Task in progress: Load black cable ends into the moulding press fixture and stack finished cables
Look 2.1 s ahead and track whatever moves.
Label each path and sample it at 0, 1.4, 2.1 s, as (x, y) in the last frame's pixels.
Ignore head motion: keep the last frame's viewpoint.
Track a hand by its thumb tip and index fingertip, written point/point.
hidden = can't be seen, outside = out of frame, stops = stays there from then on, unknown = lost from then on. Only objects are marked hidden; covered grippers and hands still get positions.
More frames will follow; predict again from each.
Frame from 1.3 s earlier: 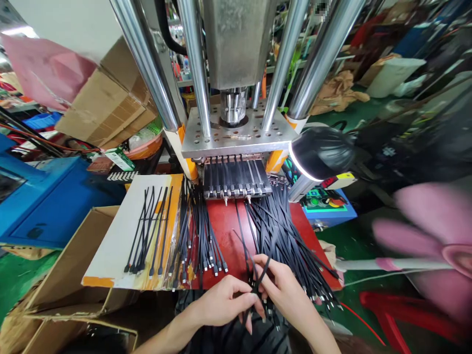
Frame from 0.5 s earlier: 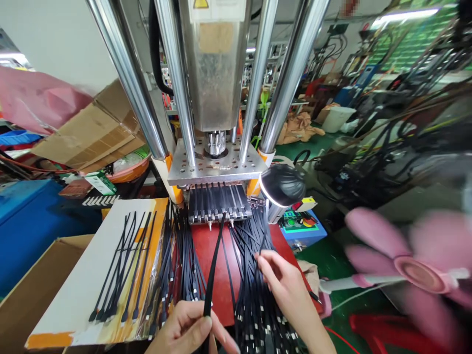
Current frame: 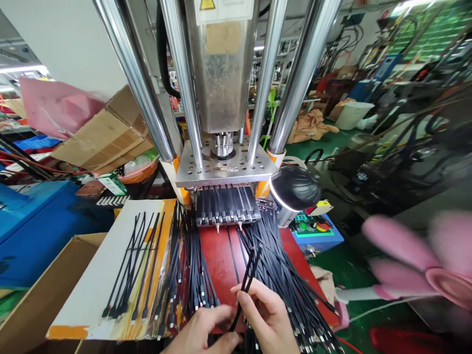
flat black cable: (244, 285) (222, 294) (216, 270)
flat black cable: (251, 275) (255, 287) (224, 271)
left hand: (240, 328)/(243, 320) (233, 266)/(236, 280) (229, 220)/(221, 233)
right hand: (237, 289)/(235, 306) (251, 290)/(266, 264) (215, 310)/(221, 323)

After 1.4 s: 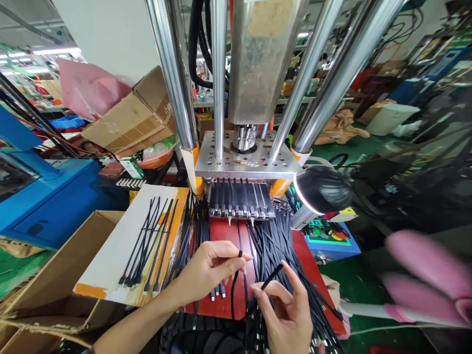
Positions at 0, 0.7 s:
flat black cable: (235, 283) (228, 261)
flat black cable: (265, 283) (236, 263)
left hand: (248, 259)/(249, 273) (247, 215)/(237, 226)
right hand: (260, 285)/(278, 264) (222, 298)/(228, 311)

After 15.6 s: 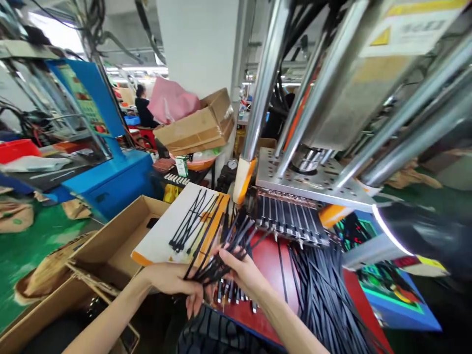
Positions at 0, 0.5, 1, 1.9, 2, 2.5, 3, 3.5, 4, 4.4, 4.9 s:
bunch of moulded black cables: (221, 258) (227, 228) (246, 251) stops
small bunch of finished black cables: (203, 254) (165, 229) (194, 226) stops
flat black cable: hidden hidden hidden (277, 278) (263, 276) (261, 280) (280, 301) (273, 295) (280, 297) (265, 275) (266, 209)
flat black cable: (282, 272) (282, 272) (282, 272) (290, 282) (287, 284) (302, 290) (329, 301) (305, 308) (301, 295) (285, 267) (273, 208)
left hand: (207, 288)/(209, 302) (173, 219)/(182, 227) (225, 280)/(231, 279) (260, 284)/(259, 303) (260, 291)/(256, 305) (257, 288)/(262, 295) (275, 338)/(275, 352) (288, 277)/(290, 285) (289, 279)/(290, 284) (285, 246)/(282, 255) (265, 199)/(266, 195)
right hand: (221, 249)/(213, 254) (222, 225)/(226, 223) (261, 296)/(261, 308) (293, 312)/(286, 315) (287, 310)/(283, 317) (255, 343)/outside (287, 298)/(278, 308) (279, 307)/(265, 289) (276, 295)/(267, 300) (255, 303)/(264, 324) (276, 212)/(283, 225)

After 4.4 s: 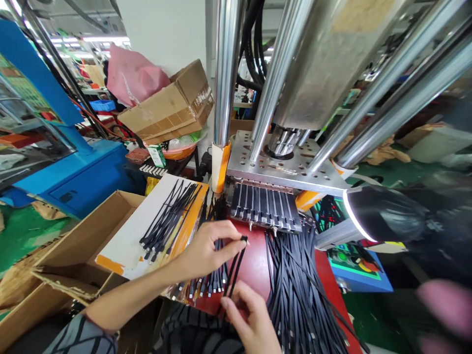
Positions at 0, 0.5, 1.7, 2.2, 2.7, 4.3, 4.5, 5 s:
flat black cable: (232, 270) (241, 198) (244, 200) (244, 204) (247, 205) hidden hidden hidden
flat black cable: (237, 271) (241, 196) (247, 198) (245, 197) (250, 201) hidden hidden hidden
flat black cable: hidden hidden hidden hidden hidden (248, 270) (238, 267) (251, 273)
left hand: (248, 242)/(247, 250) (241, 187)/(243, 183) (241, 217)/(243, 210) (245, 231)/(247, 209) (245, 195)/(244, 190) (226, 248)/(212, 252) (222, 240)/(207, 249) (248, 312)/(241, 335)
right hand: (222, 298)/(231, 316) (247, 202)/(256, 215) (242, 190)/(244, 191) (258, 214)/(246, 203) (259, 198)/(250, 187) (242, 299)/(246, 315) (238, 292)/(242, 312) (244, 305)/(240, 306)

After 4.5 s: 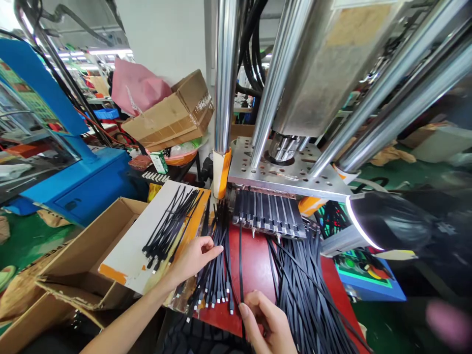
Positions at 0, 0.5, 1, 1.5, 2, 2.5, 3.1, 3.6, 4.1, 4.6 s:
flat black cable: (241, 275) (254, 282) (251, 298) (253, 302) (261, 261) (258, 209) (259, 207) (260, 209) (258, 214) (257, 212)
flat black cable: hidden (260, 286) (255, 309) (258, 305) (266, 266) (262, 210) (264, 208) (265, 209) (263, 214) (262, 213)
left hand: (224, 247)/(209, 257) (252, 325)/(246, 348) (260, 275)/(260, 283) (272, 285)/(265, 288) (260, 205)/(255, 211) (249, 226)/(258, 220) (261, 237)/(263, 219) (263, 216)/(263, 201) (259, 200)/(260, 196) (261, 189)/(261, 190)
right hand: (242, 303)/(246, 324) (248, 317)/(244, 318) (254, 305)/(243, 301) (255, 294)/(251, 306) (255, 279)/(263, 297) (257, 202)/(260, 212) (264, 202)/(263, 200) (273, 210)/(264, 198) (268, 201)/(262, 193) (264, 186)/(261, 178)

